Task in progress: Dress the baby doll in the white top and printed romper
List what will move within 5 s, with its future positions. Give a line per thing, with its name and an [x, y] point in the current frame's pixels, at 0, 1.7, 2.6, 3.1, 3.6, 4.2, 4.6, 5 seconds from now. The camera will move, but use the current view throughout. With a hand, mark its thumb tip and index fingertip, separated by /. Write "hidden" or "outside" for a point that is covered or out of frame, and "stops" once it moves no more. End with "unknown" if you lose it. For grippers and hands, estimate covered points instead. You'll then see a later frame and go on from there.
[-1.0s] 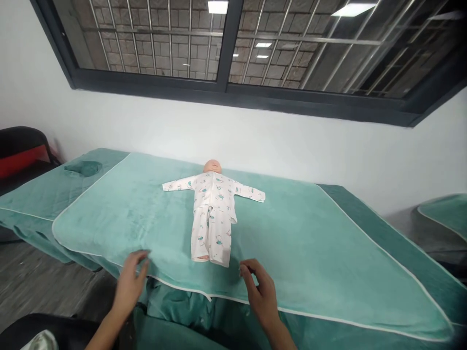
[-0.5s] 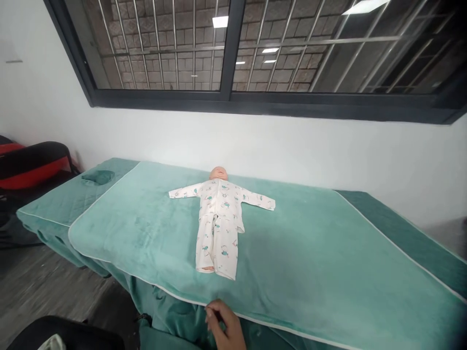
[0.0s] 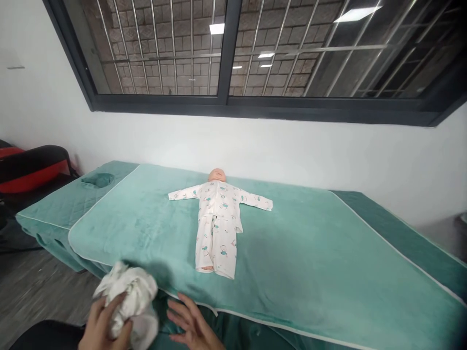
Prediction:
cream printed romper: [130, 300] [269, 224] [274, 215] stops
left hand: [135, 312]/[133, 294] [194, 214]/[195, 214] [215, 182]/[223, 180] [218, 188]/[222, 188] [221, 188]/[222, 189] [219, 197]/[222, 196] [222, 197]/[219, 199] [220, 192]/[214, 195]
right hand: [192, 330]/[178, 297] [272, 230]/[281, 216] [222, 180]/[224, 184] [225, 185]/[222, 185] [226, 187]/[223, 188] [223, 197]/[224, 198] [223, 197]/[224, 196] [230, 185]/[231, 192]

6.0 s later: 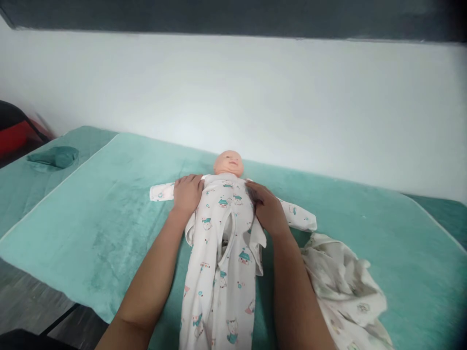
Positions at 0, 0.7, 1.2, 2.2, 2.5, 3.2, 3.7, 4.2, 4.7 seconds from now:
baby doll: [225, 208] [222, 207] [219, 203] [251, 209] [230, 211] [236, 208] [225, 203] [219, 199] [214, 202]
teal-print baby shirt: [254, 224] [258, 203] [257, 204] [205, 210] [192, 213] [271, 226] [272, 235] [264, 229] [264, 230]
left hand: [203, 181]/[204, 177] [194, 177]/[194, 182] [191, 177]/[191, 180] [183, 181]/[186, 176] [173, 171]/[177, 165] [240, 189]/[243, 184] [270, 202]/[271, 194] [254, 191]/[264, 183] [250, 191]/[256, 184]
right hand: [257, 202]/[244, 185] [200, 181]/[199, 184] [195, 184]/[195, 180] [232, 169]/[232, 164] [199, 185]/[199, 181] [277, 197]/[277, 185] [280, 197]/[279, 186] [294, 202]/[294, 188] [317, 198]/[321, 193]

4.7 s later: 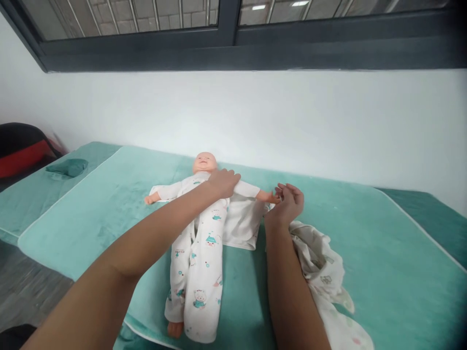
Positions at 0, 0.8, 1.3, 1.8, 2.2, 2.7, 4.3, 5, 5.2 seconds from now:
teal-print baby pants: [197, 264] [199, 256] [200, 261] [199, 268] [200, 271] [204, 263] outside [176, 317] [172, 306]
left hand: [228, 187]/[234, 182] [200, 197]/[196, 188] [198, 198]/[194, 205] [184, 240]/[183, 221] [183, 236]/[186, 230] [177, 251]/[180, 250] outside [116, 287]/[100, 269] [133, 225]/[131, 222]
right hand: [282, 190]/[286, 186] [213, 200]/[218, 189] [220, 199]/[227, 211] [218, 245]/[224, 233] [227, 246]/[227, 240] [225, 259]/[227, 259] outside outside/[196, 343] [150, 307]/[171, 284]

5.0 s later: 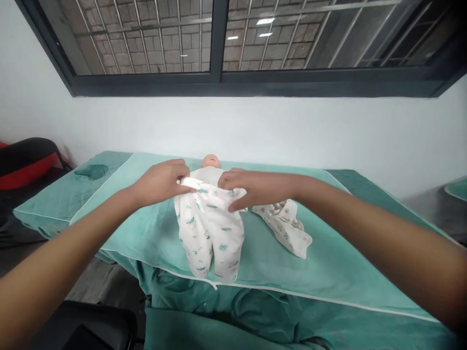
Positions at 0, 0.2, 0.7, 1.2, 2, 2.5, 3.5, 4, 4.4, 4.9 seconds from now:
baby doll: [209, 176] [209, 176] [209, 176] [204, 181] [162, 171] stops
teal-print baby shirt: [237, 194] [237, 194] [237, 194] [237, 194] [237, 194] [223, 193] [161, 266] hidden hidden hidden
teal-print baby pants: [211, 227] [201, 242] [181, 238] [181, 238] [181, 238] [184, 238] [168, 238] hidden hidden hidden
cream printed romper: [285, 224] [285, 224] [285, 224] [285, 224] [285, 224] [285, 224] [285, 224] [285, 224] [275, 209] [290, 219]
left hand: [194, 190]/[183, 189] [176, 189]/[173, 189] [194, 203]/[193, 199] [196, 181]/[196, 183] [155, 194]/[169, 185] [188, 203]/[201, 193] [162, 251]/[161, 227] unknown
right hand: [225, 214]/[228, 204] [199, 218]/[206, 212] [201, 181]/[203, 174] [206, 162]/[211, 164] [203, 168]/[208, 173] [201, 205]/[206, 205] [176, 264]/[166, 255] [243, 236]/[239, 235] [272, 229]/[273, 224] [299, 205]/[303, 212]

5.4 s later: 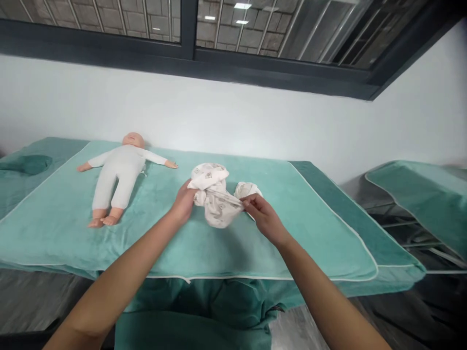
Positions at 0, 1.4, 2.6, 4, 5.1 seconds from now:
white baby top: [215, 195] [188, 204] [170, 207] [194, 209] [193, 196]
cream printed romper: [248, 193] [263, 215] hidden [273, 220] [273, 220]
left hand: [206, 186]/[207, 179] [185, 190]/[188, 191] [178, 178]/[180, 184] [141, 188]/[142, 182] [172, 185]/[175, 180]
right hand: [243, 201]/[243, 206] [238, 212]/[237, 202] unknown

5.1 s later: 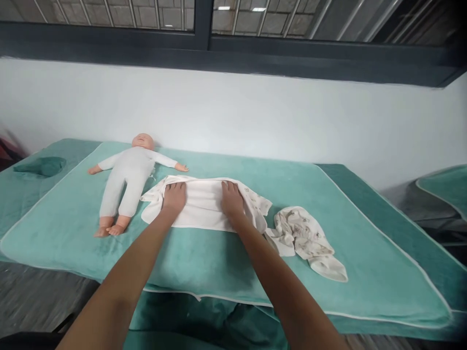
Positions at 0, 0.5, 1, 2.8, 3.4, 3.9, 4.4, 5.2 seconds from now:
baby doll: [134, 166] [134, 166] [134, 166] [209, 190] [211, 197] [216, 200] stops
white baby top: [204, 203] [203, 204] [202, 204] [234, 214] [234, 214] [182, 202] [180, 198] [187, 192]
left hand: [182, 190]/[186, 184] [193, 201]/[195, 200] [188, 210]/[192, 200] [202, 203]/[194, 189] [198, 204]/[197, 196] [170, 191]/[169, 187] [165, 181]/[165, 184] [189, 181]/[191, 183]
right hand: [229, 194]/[224, 183] [209, 199]/[204, 196] [208, 201]/[205, 197] unknown

